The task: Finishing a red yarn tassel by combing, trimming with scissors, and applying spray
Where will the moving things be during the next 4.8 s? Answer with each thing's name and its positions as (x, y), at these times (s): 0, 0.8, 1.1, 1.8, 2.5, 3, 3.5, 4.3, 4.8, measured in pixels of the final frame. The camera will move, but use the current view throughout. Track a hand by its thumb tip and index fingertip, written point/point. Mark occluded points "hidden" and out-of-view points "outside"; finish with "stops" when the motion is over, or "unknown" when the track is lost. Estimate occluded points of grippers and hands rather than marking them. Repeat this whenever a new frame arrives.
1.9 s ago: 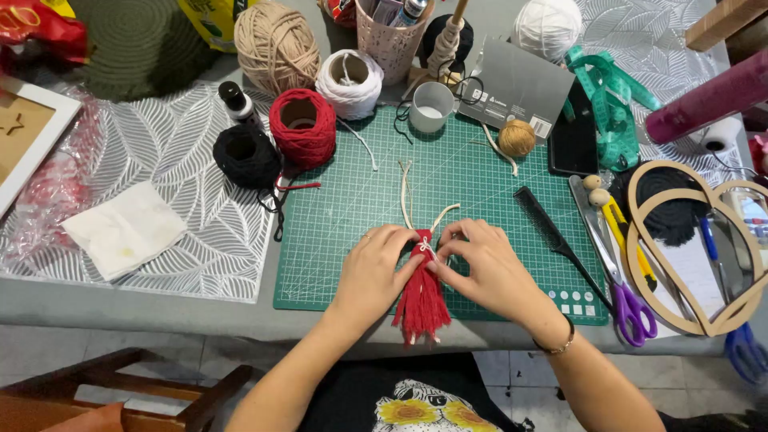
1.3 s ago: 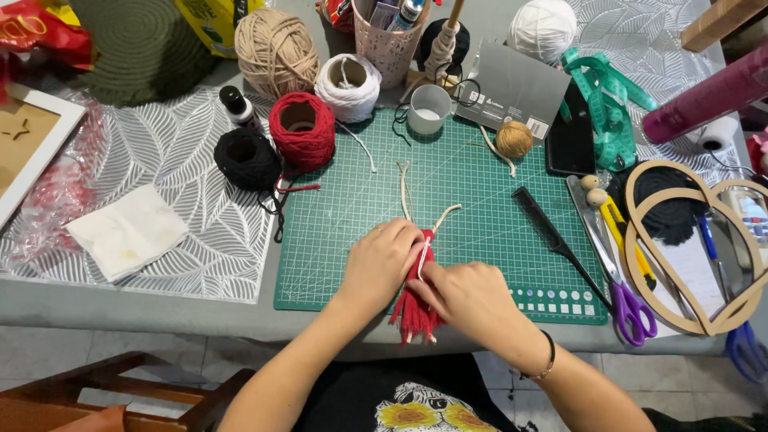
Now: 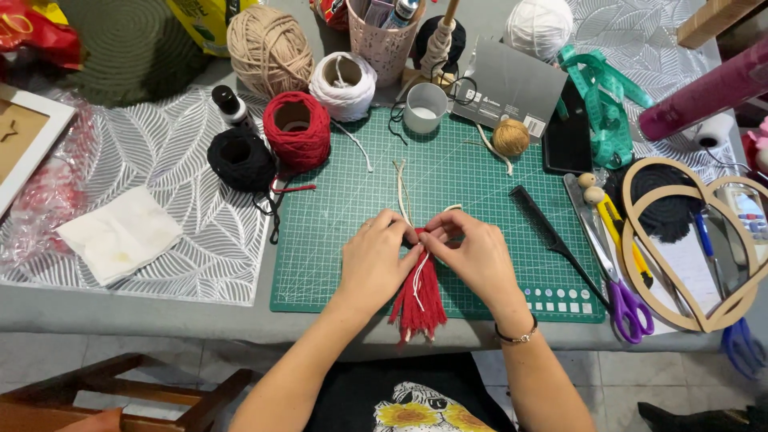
left hand: (420, 250)/(411, 247) (421, 244)/(418, 244) (419, 240)/(416, 242) (418, 242)/(409, 249) (411, 260)/(415, 244) (410, 265)/(408, 232) (407, 263)/(407, 250) (416, 257)/(409, 261) (409, 223)/(409, 221)
right hand: (422, 240)/(427, 230) (427, 244)/(424, 233) (428, 245)/(427, 232) (431, 244)/(448, 240) (448, 255)/(432, 244) (449, 258)/(439, 242) (449, 253)/(445, 243) (423, 298)/(421, 290) (420, 307)/(414, 292)

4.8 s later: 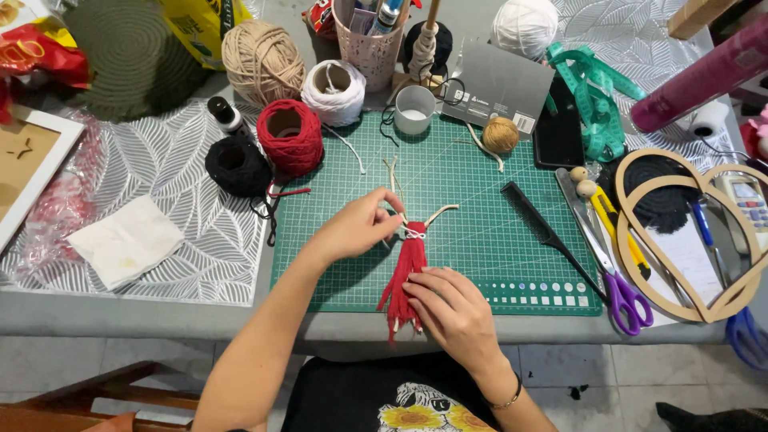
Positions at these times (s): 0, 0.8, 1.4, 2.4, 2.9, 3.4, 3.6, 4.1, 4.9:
red yarn tassel with white cords: (406, 276) (416, 258) (405, 256) (419, 254) (427, 250) (428, 248) (423, 242) (404, 245) (407, 256)
left hand: (400, 218)/(401, 216) (405, 238)/(410, 235) (400, 266)/(391, 246) (420, 282)/(404, 243) (428, 264)/(420, 245) (419, 256)/(416, 241) (418, 243)/(411, 229) (402, 247)/(395, 233) (400, 263)/(402, 250)
right hand: (411, 298)/(405, 284) (392, 337)/(401, 308) (398, 295)/(410, 246) (474, 260)/(479, 257) (484, 241)/(479, 233) (454, 259)/(456, 254) (446, 264)/(451, 259) (456, 262)/(461, 259) (364, 213)/(368, 207)

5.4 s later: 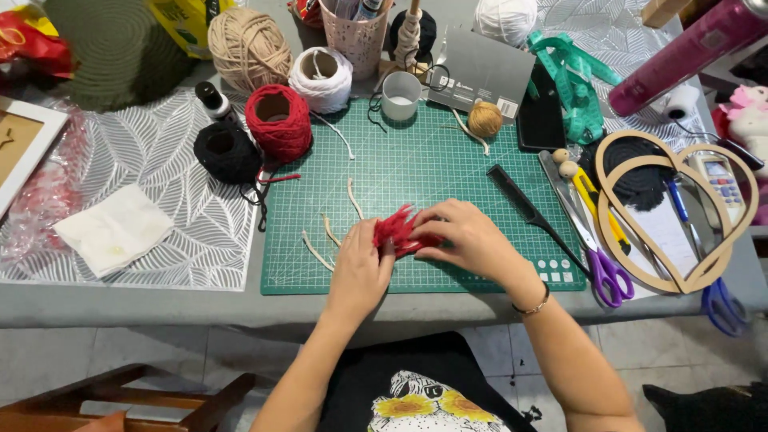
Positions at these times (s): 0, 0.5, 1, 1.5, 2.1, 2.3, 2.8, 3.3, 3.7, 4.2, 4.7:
left hand: (392, 241)/(385, 228) (393, 257)/(387, 227) (393, 255)/(392, 232) (392, 252)/(390, 231) (391, 246)/(386, 222) (392, 246)/(386, 224) (385, 238)/(381, 227) (386, 239)/(381, 224) (386, 234)/(382, 212) (386, 238)/(380, 211) (385, 242)/(377, 235)
right hand: (414, 253)/(415, 238) (420, 238)/(417, 236) (418, 241)/(421, 242) (424, 257)/(434, 250) (398, 255)/(403, 235) (402, 244)/(412, 234) (402, 251)/(407, 246) (403, 224)/(411, 224) (383, 299)/(385, 296) (370, 356)/(362, 342) (528, 218)/(544, 202)

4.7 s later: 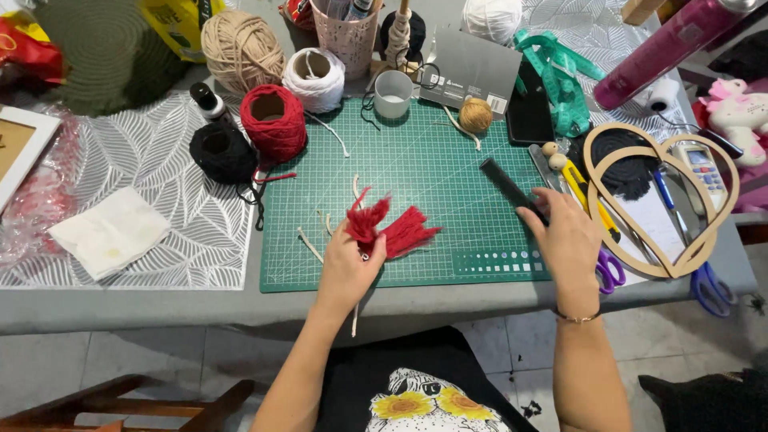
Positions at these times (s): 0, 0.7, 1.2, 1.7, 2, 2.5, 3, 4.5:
red yarn tassel with white cords: (388, 233) (379, 254) (377, 258) stops
black tail comb: (526, 205) (396, 277) (444, 242) (428, 252) (410, 272) (422, 270) (434, 265) (428, 244)
left hand: (381, 236)/(373, 230) (384, 263)/(370, 254) (372, 263)/(370, 257) (374, 259)/(371, 256) (369, 265)/(368, 256) (370, 264)/(369, 258) (368, 264)/(368, 259) (373, 259)/(371, 259)
right hand: (520, 209)/(535, 194) (403, 294)/(397, 263) (451, 255)/(445, 225) (440, 270)/(430, 250) (424, 294)/(414, 265) (436, 290)/(427, 262) (449, 284)/(440, 257) (439, 259)/(433, 238)

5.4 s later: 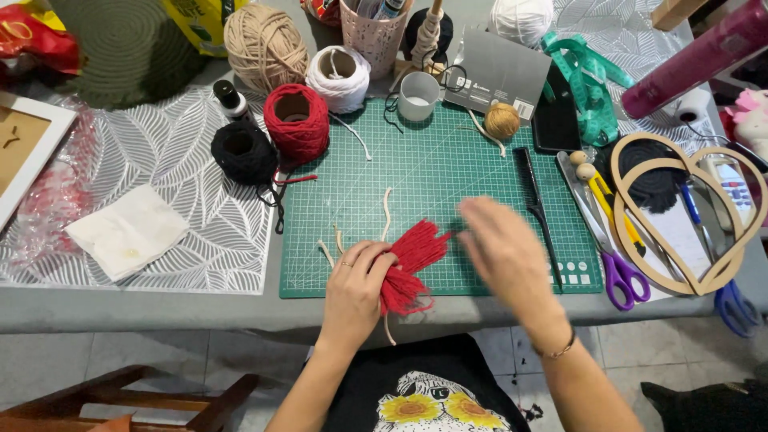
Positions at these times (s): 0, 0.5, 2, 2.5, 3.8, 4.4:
red yarn tassel with white cords: (402, 263) (389, 263) (393, 267) (396, 263) (389, 267) (388, 270)
magenta spray can: (697, 56) (697, 56) (697, 56) (697, 56) (534, 240) (534, 247)
left hand: (398, 265)/(395, 258) (384, 264)/(379, 254) (387, 267)/(380, 260) (383, 268)/(379, 261) (379, 272)/(373, 261) (379, 272)/(372, 263)
right hand: (459, 235)/(455, 208) (383, 323)/(391, 232) (404, 304)/(419, 207) (455, 257)/(462, 177) (525, 269)/(489, 224) (527, 271)/(490, 236)

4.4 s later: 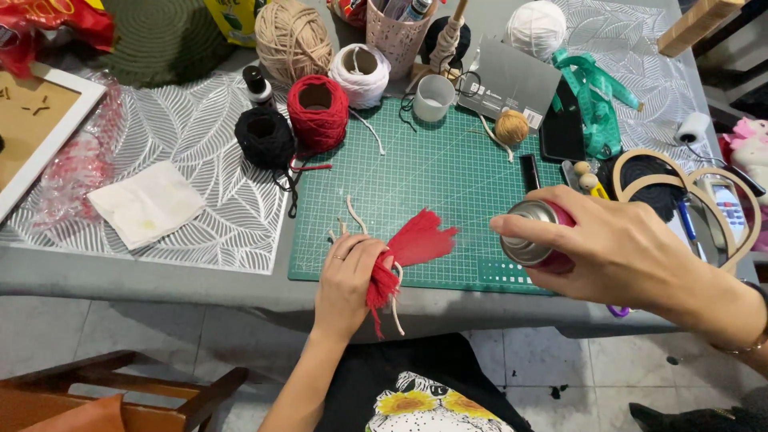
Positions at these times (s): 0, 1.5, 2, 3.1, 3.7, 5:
black tail comb: (533, 185) (533, 185) (533, 185) (557, 206) (559, 234) (442, 261)
magenta spray can: (541, 238) (685, 235) (676, 74) (702, 74) stops
right hand: (533, 261)/(501, 223) (629, 256)/(647, 190) (690, 27)/outside (531, 211)/(550, 220) (549, 248)/(559, 243) (445, 279)/(445, 267)

